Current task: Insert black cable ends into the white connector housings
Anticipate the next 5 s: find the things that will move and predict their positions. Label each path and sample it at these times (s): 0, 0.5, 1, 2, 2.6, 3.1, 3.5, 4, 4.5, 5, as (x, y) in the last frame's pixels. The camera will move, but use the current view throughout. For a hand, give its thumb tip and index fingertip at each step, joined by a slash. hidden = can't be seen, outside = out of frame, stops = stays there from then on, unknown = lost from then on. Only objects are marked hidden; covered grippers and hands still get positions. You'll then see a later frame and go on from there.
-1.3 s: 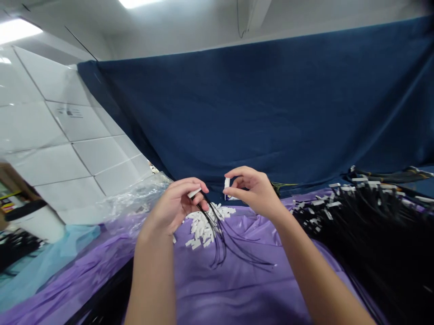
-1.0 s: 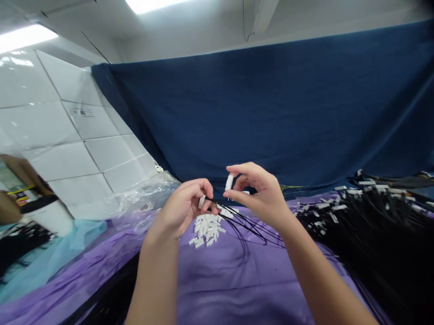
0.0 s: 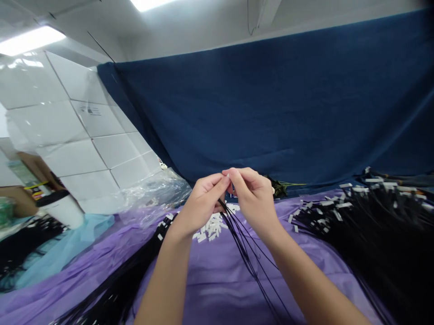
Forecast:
black cable bundle: (240, 239) (230, 236) (232, 236) (231, 235) (233, 236) (233, 237) (232, 237) (232, 238) (228, 243) (225, 245)
white connector housing: (217, 171) (208, 168) (204, 168) (209, 170) (213, 172) (215, 171) (213, 171) (214, 171) (214, 174) (215, 175)
left hand: (231, 176)/(231, 193) (208, 168)/(211, 184) (205, 167)/(208, 184) (211, 168)/(216, 182) (216, 169)/(223, 182) (217, 169)/(224, 182) (213, 169)/(224, 181) (213, 168)/(222, 184) (215, 175)/(215, 195) (217, 177)/(213, 195)
right hand: (230, 169)/(224, 173) (227, 217)/(225, 223) (228, 213)/(222, 220) (226, 197)/(227, 207) (270, 148)/(264, 152) (245, 170)/(244, 167) (243, 175)/(241, 177) (243, 176)/(240, 178) (243, 181)/(237, 182) (238, 184)/(234, 188)

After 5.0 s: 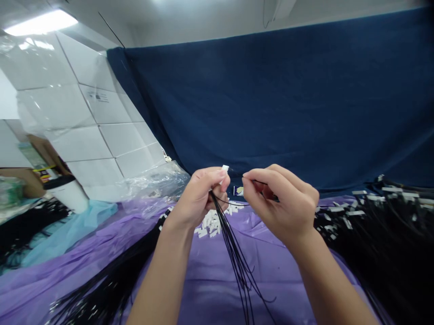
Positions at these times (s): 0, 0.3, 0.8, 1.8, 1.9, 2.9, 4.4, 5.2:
black cable bundle: (233, 246) (240, 245) (239, 244) (242, 232) (243, 233) (241, 232) (244, 237) (241, 239)
white connector housing: (224, 170) (236, 173) (234, 172) (218, 162) (219, 163) (223, 164) (229, 169) (234, 171)
left hand: (227, 172)/(222, 191) (237, 176)/(229, 196) (237, 174)/(229, 194) (222, 162)/(222, 178) (223, 163)/(224, 178) (228, 166)/(230, 172) (233, 168)/(232, 186) (238, 172)/(232, 191)
right hand: (250, 181)/(246, 185) (247, 182)/(243, 179) (245, 176)/(241, 177) (235, 193)/(235, 199) (236, 190)/(237, 196) (290, 144)/(280, 148) (264, 172)/(258, 176) (256, 176)/(254, 176)

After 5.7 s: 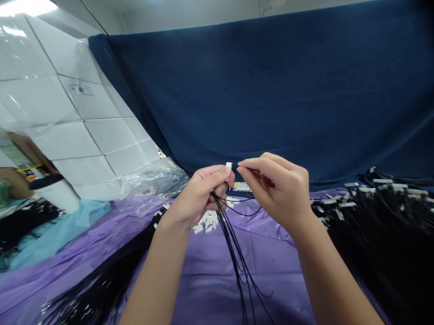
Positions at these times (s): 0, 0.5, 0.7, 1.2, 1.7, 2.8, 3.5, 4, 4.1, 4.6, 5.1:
black cable bundle: (232, 239) (240, 233) (239, 230) (239, 234) (242, 236) (238, 234) (237, 236) (235, 239) stops
white connector housing: (229, 167) (223, 164) (214, 161) (212, 163) (217, 165) (218, 164) (225, 167) (226, 168) stops
left hand: (232, 169)/(230, 187) (226, 161)/(228, 172) (218, 160)/(219, 168) (215, 161)/(217, 169) (220, 165)/(222, 173) (221, 164)/(221, 172) (229, 165)/(229, 175) (228, 166)/(229, 179) (230, 166)/(229, 180) (233, 168)/(230, 180) (234, 170)/(230, 180)
right hand: (246, 171)/(241, 174) (248, 165)/(245, 158) (233, 189)/(233, 193) (230, 191)/(225, 191) (230, 187)/(229, 193) (311, 139)/(297, 134) (251, 169)/(247, 173) (251, 167)/(247, 173) (252, 167)/(248, 172) (248, 169)/(245, 173) (246, 170)/(243, 174)

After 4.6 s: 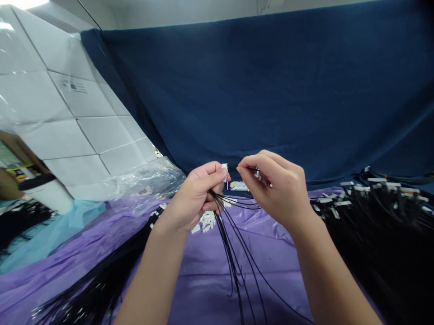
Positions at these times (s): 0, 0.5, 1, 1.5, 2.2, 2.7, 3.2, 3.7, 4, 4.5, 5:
black cable bundle: (231, 239) (230, 239) (234, 236) (237, 235) (237, 233) (237, 235) (242, 229) (241, 230) (242, 231) (241, 231) (238, 233)
white connector housing: (224, 168) (224, 169) (224, 169) (213, 165) (215, 166) (220, 166) (222, 162) (226, 165) (228, 164) (226, 161) (229, 165)
left hand: (230, 168)/(226, 179) (231, 169)/(226, 180) (229, 167)/(227, 178) (218, 164)/(216, 172) (223, 166)/(219, 175) (227, 166)/(223, 176) (229, 160)/(226, 168) (232, 163)/(230, 172) (232, 163)/(230, 173) (232, 164)/(228, 170) (234, 168)/(230, 173)
right hand: (245, 169)/(242, 173) (243, 169)/(240, 173) (245, 170)/(240, 168) (236, 199)/(233, 208) (252, 163)/(241, 160) (316, 130)/(294, 136) (256, 162)/(257, 168) (258, 163)/(256, 168) (261, 162)/(258, 169) (254, 163)/(259, 176) (248, 165)/(245, 172)

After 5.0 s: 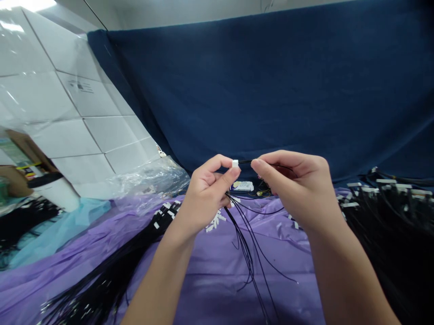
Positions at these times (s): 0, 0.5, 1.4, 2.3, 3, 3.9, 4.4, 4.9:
black cable bundle: (246, 233) (245, 235) (242, 230) (236, 231) (236, 231) (239, 230) (240, 229) (242, 231)
white connector housing: (235, 164) (236, 167) (219, 159) (218, 160) (221, 162) (230, 164) (231, 164) (236, 166)
left hand: (241, 167)/(236, 173) (243, 171)/(237, 175) (225, 159)/(224, 167) (224, 161)/(224, 168) (226, 161)/(224, 171) (233, 163)/(236, 171) (237, 164)/(237, 170) (241, 166)/(240, 174)
right hand: (256, 165)/(253, 171) (255, 166)/(252, 174) (268, 167)/(266, 166) (238, 187)/(239, 198) (325, 129)/(324, 134) (259, 165)/(258, 169) (259, 165)/(260, 170) (257, 164)/(254, 170)

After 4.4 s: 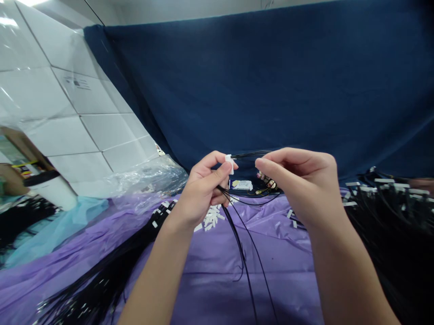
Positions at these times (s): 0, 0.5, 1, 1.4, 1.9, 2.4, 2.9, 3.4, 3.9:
black cable bundle: (237, 228) (240, 230) (241, 233) (236, 227) (236, 224) (237, 225) (237, 227) (229, 227) (223, 275)
white connector housing: (229, 162) (234, 164) (235, 166) (212, 159) (206, 159) (204, 159) (217, 160) (220, 158) (230, 161)
left hand: (235, 162)/(235, 169) (239, 165)/(238, 173) (241, 164)/(239, 175) (218, 156)/(218, 164) (212, 156)/(212, 163) (210, 157)/(211, 164) (223, 162)/(219, 170) (223, 162)/(222, 169) (229, 170)/(234, 168)
right hand: (258, 163)/(258, 169) (255, 163)/(252, 169) (253, 164)/(247, 167) (252, 174)/(245, 171) (245, 193)/(231, 203) (236, 193)/(232, 192) (289, 139)/(282, 143) (293, 138)/(291, 135) (346, 158)/(350, 157)

